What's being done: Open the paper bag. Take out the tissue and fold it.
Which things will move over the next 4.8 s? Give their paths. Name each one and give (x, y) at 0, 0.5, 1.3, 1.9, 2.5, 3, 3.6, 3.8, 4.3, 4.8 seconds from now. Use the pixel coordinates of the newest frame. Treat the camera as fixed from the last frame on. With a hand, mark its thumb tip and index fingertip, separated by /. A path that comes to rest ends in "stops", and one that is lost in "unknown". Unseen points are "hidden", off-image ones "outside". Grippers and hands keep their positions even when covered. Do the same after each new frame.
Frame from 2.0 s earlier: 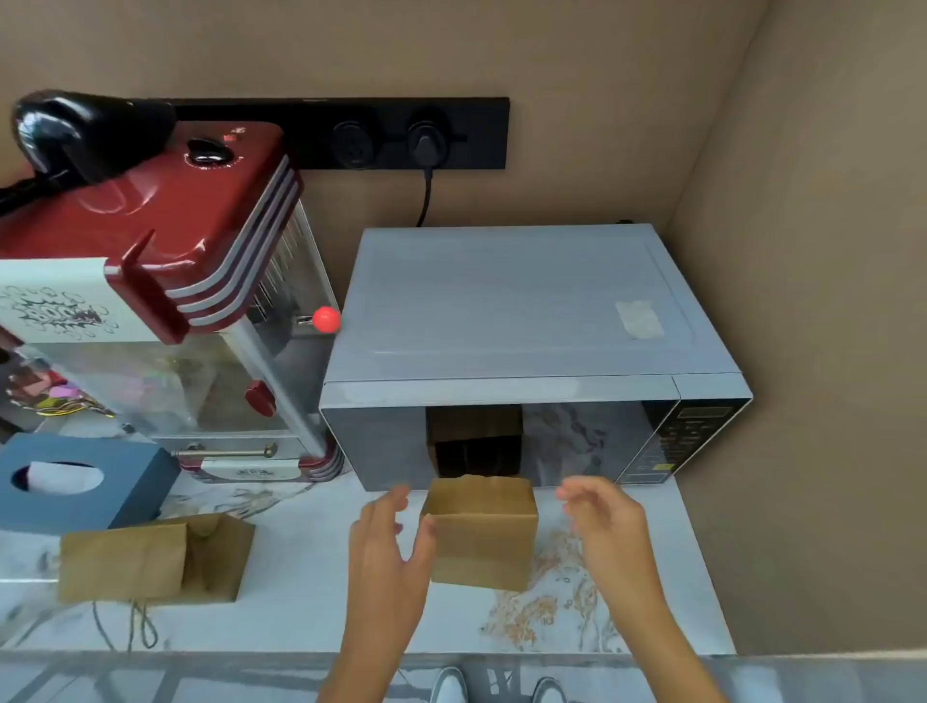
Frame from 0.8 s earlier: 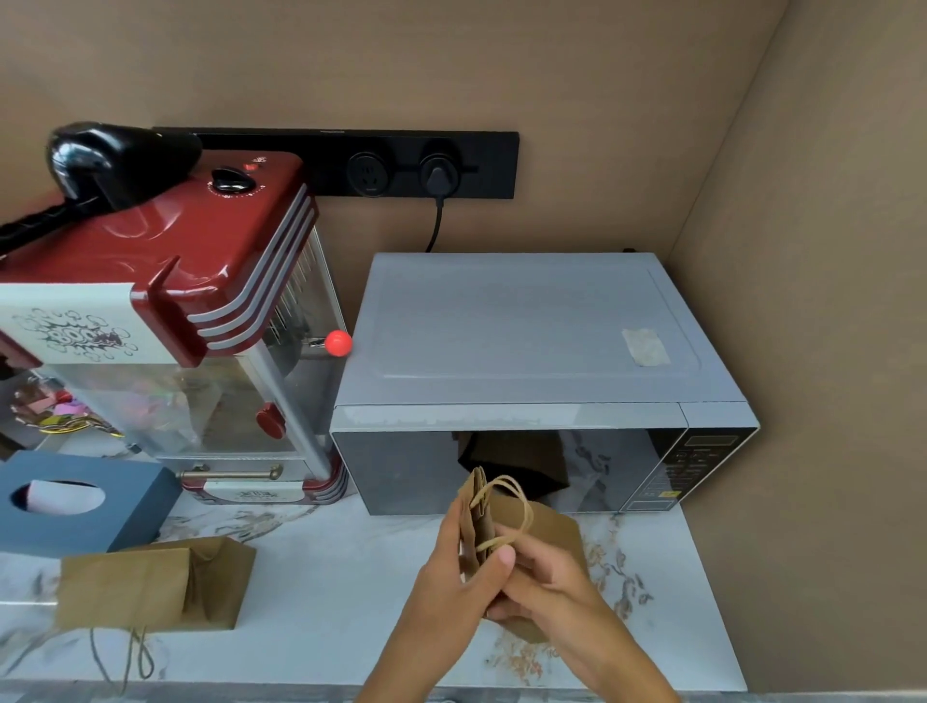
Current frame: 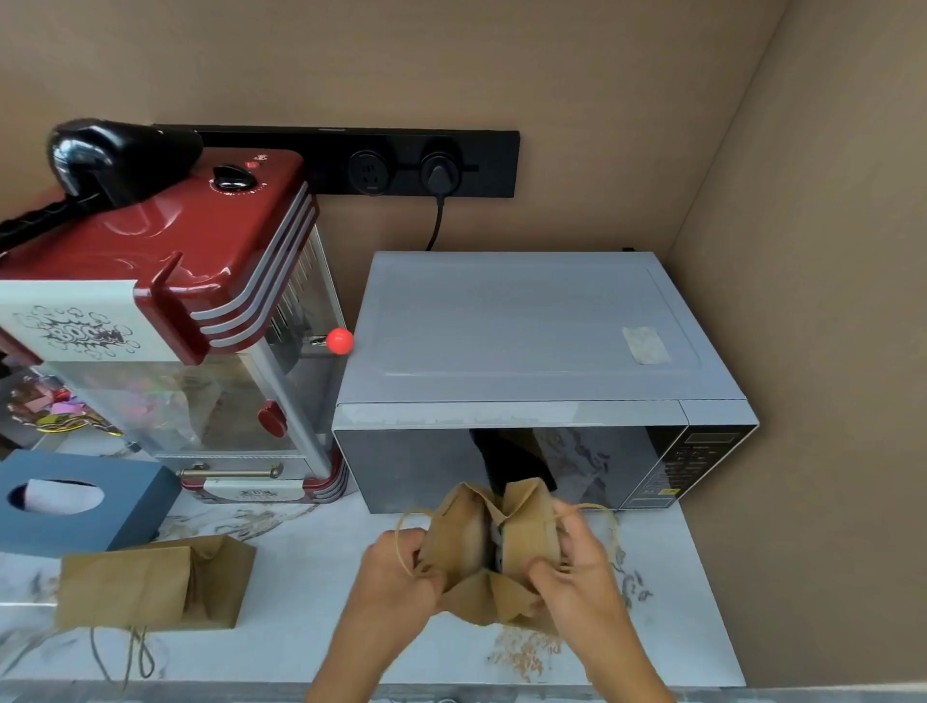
brown paper bag with handles: (492, 557) (491, 558) (509, 578) (525, 566) (475, 541) (476, 577) stops
white tissue: hidden (500, 553) (500, 553) (513, 494) (527, 433) (501, 462) (495, 491) (480, 485) (482, 491) (488, 492)
left hand: (426, 583)/(431, 592) (433, 489)/(434, 491) (437, 580)/(459, 515) (459, 573)/(473, 507) (450, 499)/(456, 462) (504, 423)/(504, 401) (419, 460)/(465, 453) (453, 452)/(470, 452) (476, 445)/(471, 438) (462, 442)/(461, 443)
right hand: (533, 566)/(522, 505) (515, 638)/(528, 552) (588, 598)/(564, 601) (538, 571)/(523, 558) (574, 440)/(584, 419) (562, 368)/(542, 324) (560, 431)/(541, 449) (510, 430)/(520, 398) (507, 447)/(499, 415) (510, 471)/(532, 448)

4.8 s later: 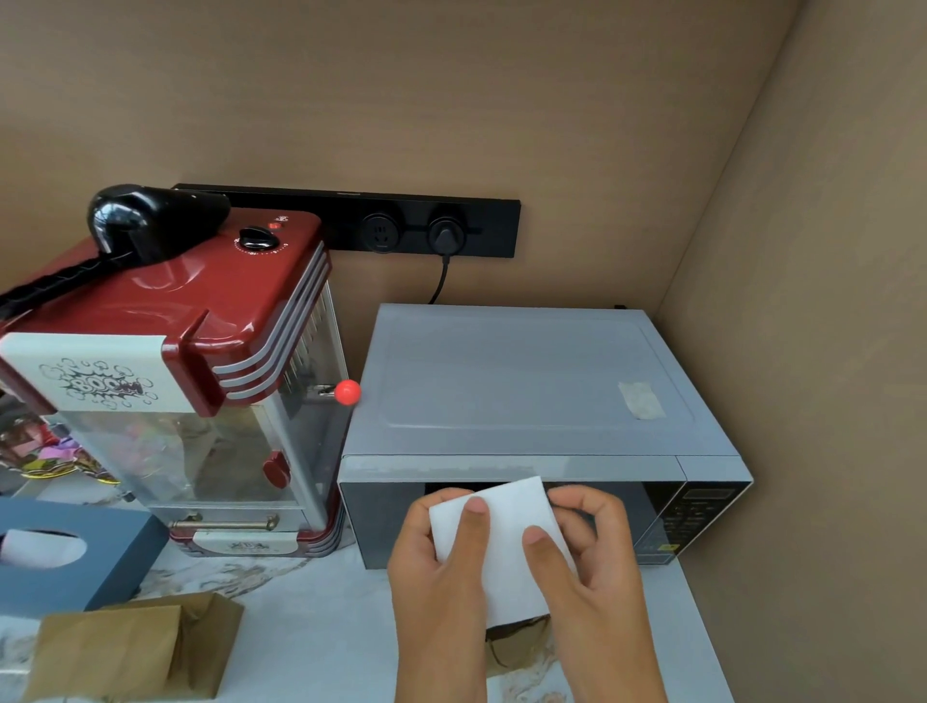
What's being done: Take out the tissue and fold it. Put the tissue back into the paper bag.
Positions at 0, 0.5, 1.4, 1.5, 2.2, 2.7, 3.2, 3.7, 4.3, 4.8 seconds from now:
brown paper bag with handles: (514, 648) (514, 648) (514, 648) (514, 648) (466, 572) (469, 582) (480, 573) (477, 573) (480, 575) (485, 574)
white tissue: (501, 551) (506, 566) (517, 501) (513, 499) (485, 569) (460, 568) hidden hidden hidden hidden
left hand: (472, 498)/(472, 499) (484, 514)/(485, 517) (479, 485)/(497, 496) (480, 486)/(498, 494) (427, 576)/(433, 575) (427, 617)/(444, 527) (444, 618)/(456, 522) (441, 611)/(457, 526) (433, 606)/(453, 526) (438, 602)/(459, 526)
right hand: (520, 528)/(543, 506) (531, 533)/(547, 521) (545, 488)/(525, 471) (530, 504)/(510, 476) (500, 561)/(525, 585) (480, 568)/(489, 573) (473, 668)/(488, 632) (486, 638)/(480, 611) (476, 617)/(474, 604) (448, 613)/(441, 611)

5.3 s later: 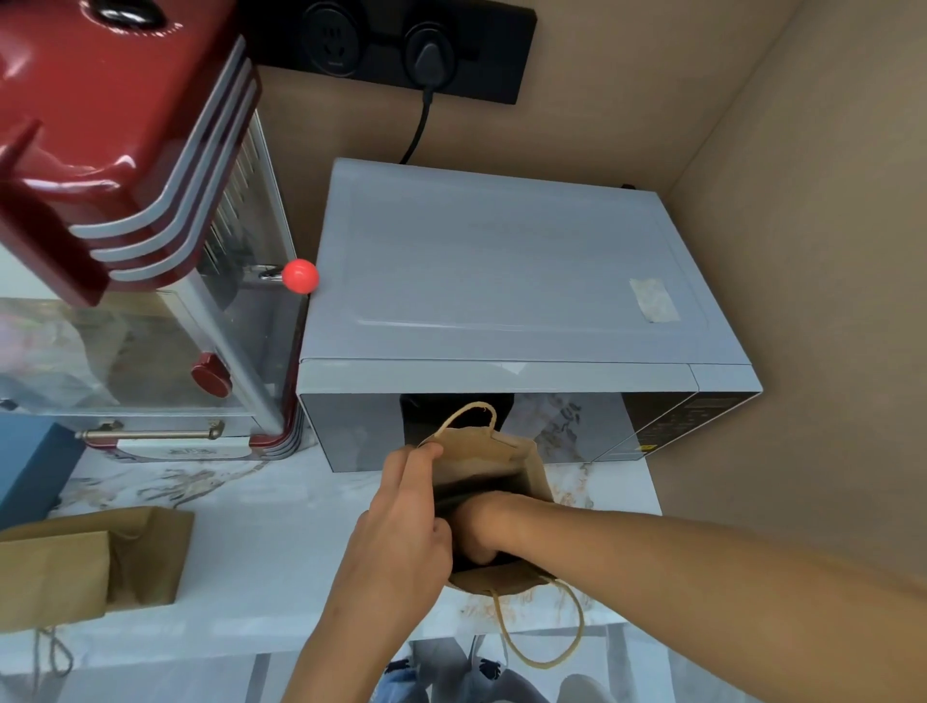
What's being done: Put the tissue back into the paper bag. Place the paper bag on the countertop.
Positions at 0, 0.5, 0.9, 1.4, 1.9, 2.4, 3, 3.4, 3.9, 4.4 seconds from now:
brown paper bag with handles: (490, 510) (489, 505) (485, 528) (473, 507) (480, 517) (477, 511) (479, 518) (493, 535) outside outside
left hand: (426, 510)/(439, 437) (424, 514)/(441, 438) (416, 497)/(453, 433) (413, 490)/(451, 439) (385, 516)/(407, 444) (450, 520)/(459, 496) (469, 524)/(454, 445) (459, 528)/(465, 522) outside outside
right hand: (465, 542)/(458, 538) (467, 542)/(472, 544) (479, 500)/(495, 503) (470, 524)/(446, 510) (490, 486)/(503, 506) (525, 509)/(521, 502) (514, 519)/(526, 482) (527, 528)/(538, 465) (825, 698)/outside outside

